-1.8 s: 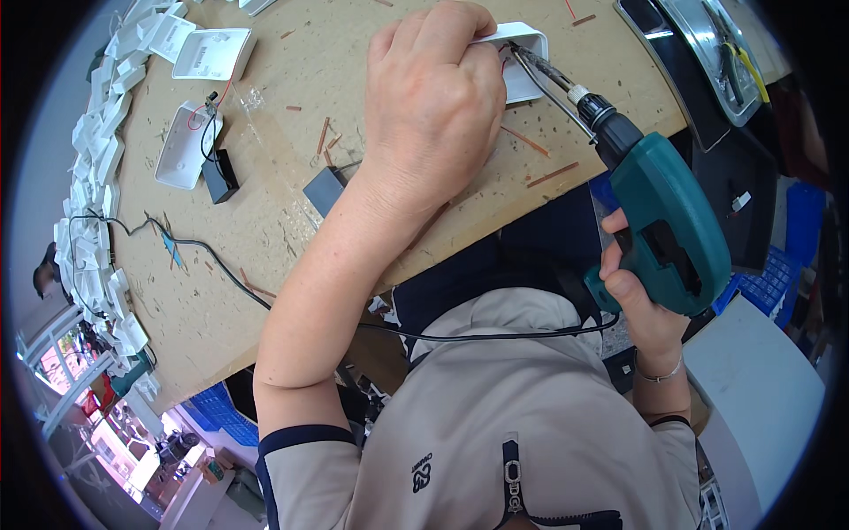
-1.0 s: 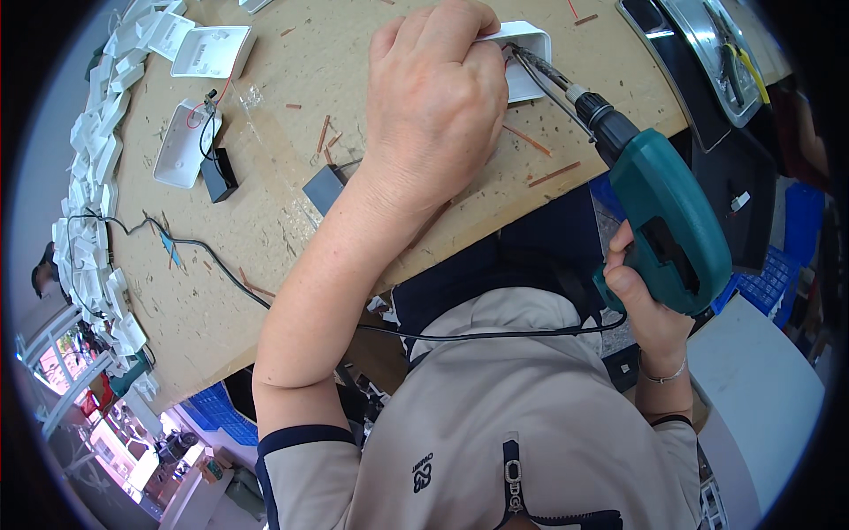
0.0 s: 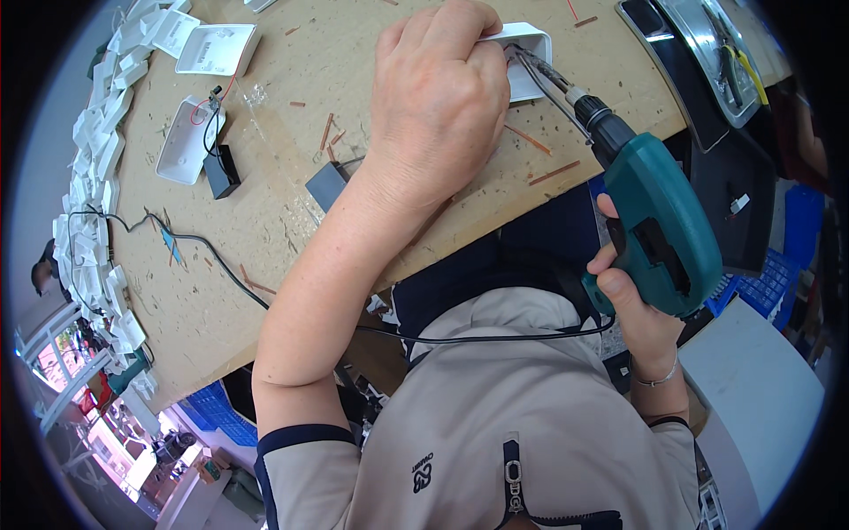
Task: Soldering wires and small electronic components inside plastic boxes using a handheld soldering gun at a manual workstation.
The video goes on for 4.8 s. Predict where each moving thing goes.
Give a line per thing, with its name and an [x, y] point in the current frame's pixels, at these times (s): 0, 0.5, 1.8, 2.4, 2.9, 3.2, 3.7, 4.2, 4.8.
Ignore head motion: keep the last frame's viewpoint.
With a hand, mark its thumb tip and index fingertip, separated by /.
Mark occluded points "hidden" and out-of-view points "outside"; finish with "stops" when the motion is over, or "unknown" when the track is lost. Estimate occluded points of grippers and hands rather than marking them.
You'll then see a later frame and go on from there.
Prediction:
teal soldering gun: [653, 212] [653, 213] [665, 228] [692, 248] [706, 240] [706, 225] [705, 225] [695, 219] [709, 199]
white plastic box: [519, 62] [520, 62] hidden [512, 56] [513, 48] [497, 54] [176, 118] [255, 188] [242, 183]
black module with wired circuit board: [326, 187] [326, 187] [326, 187] [326, 187] [326, 187] [326, 187] [264, 236] hidden hidden
right hand: [598, 274]/[627, 200] [597, 277]/[628, 198] [604, 291]/[634, 207] [634, 310]/[651, 218] [655, 302]/[679, 204] [664, 287]/[680, 196] [667, 276]/[682, 192] [657, 272]/[675, 189] unknown

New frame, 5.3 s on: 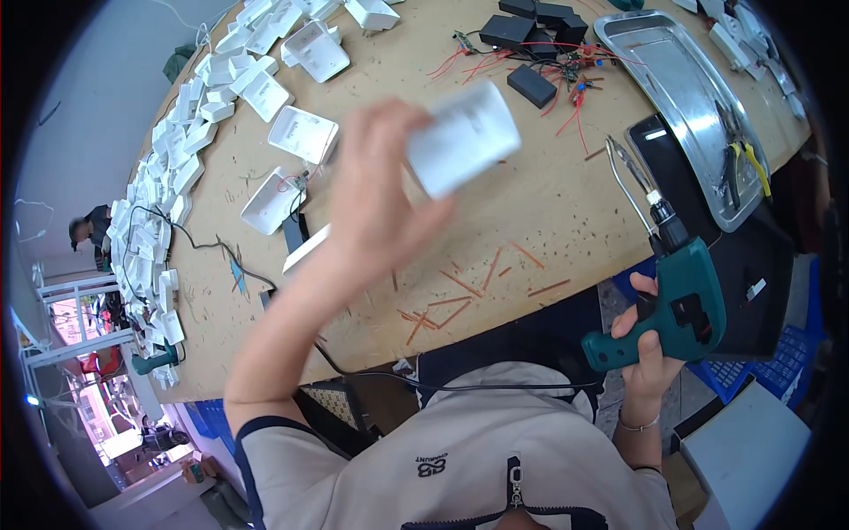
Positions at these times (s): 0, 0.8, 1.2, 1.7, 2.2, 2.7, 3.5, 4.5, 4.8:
teal soldering gun: [686, 291] [693, 294] [698, 283] [691, 267] [695, 266] [662, 232] [696, 295] [639, 335] [642, 325]
white plastic box: [462, 138] [519, 216] [519, 216] [519, 216] [519, 216] [519, 216] [529, 212] [534, 204] [533, 205]
black module with wired circuit board: [507, 32] [507, 32] [505, 32] [372, 110] [370, 104] [382, 174] [404, 285] stops
tangled bunch of black wired modules: [548, 48] [548, 48] [548, 48] [443, 96] [425, 86] [376, 136] stops
left hand: [440, 181]/[433, 113] [415, 57]/[441, 55] [435, 67]/[446, 61] [274, 8]/[280, 5] outside [508, 259]/[518, 248] [527, 236]/[525, 236] [523, 212]/[518, 206] [528, 214]/[524, 207]
right hand: [649, 330]/[667, 268] [660, 332]/[675, 273] [661, 320]/[676, 261] [661, 310]/[670, 240] [667, 309]/[673, 243] [653, 273]/[630, 216] [662, 342]/[663, 260] [591, 375]/[610, 327] [592, 370]/[619, 311]

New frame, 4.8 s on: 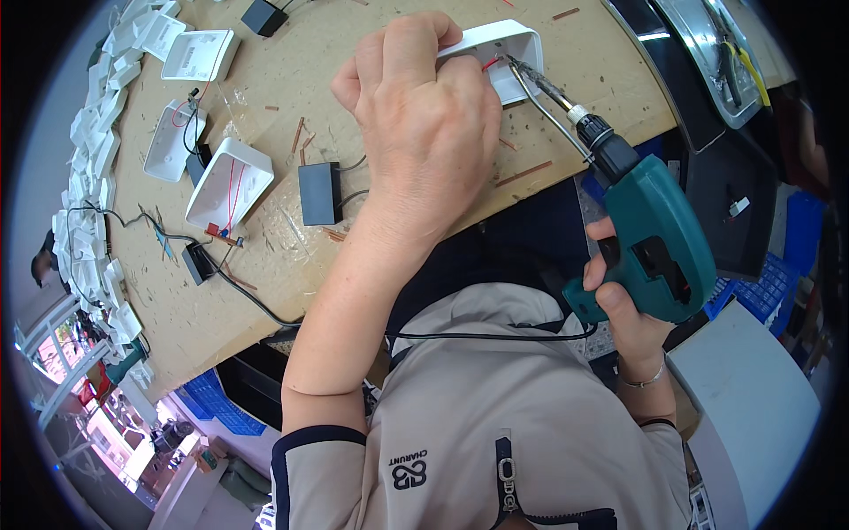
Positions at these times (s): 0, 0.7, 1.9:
left hand: [486, 79]/[478, 71] [503, 53]/[499, 49] unknown

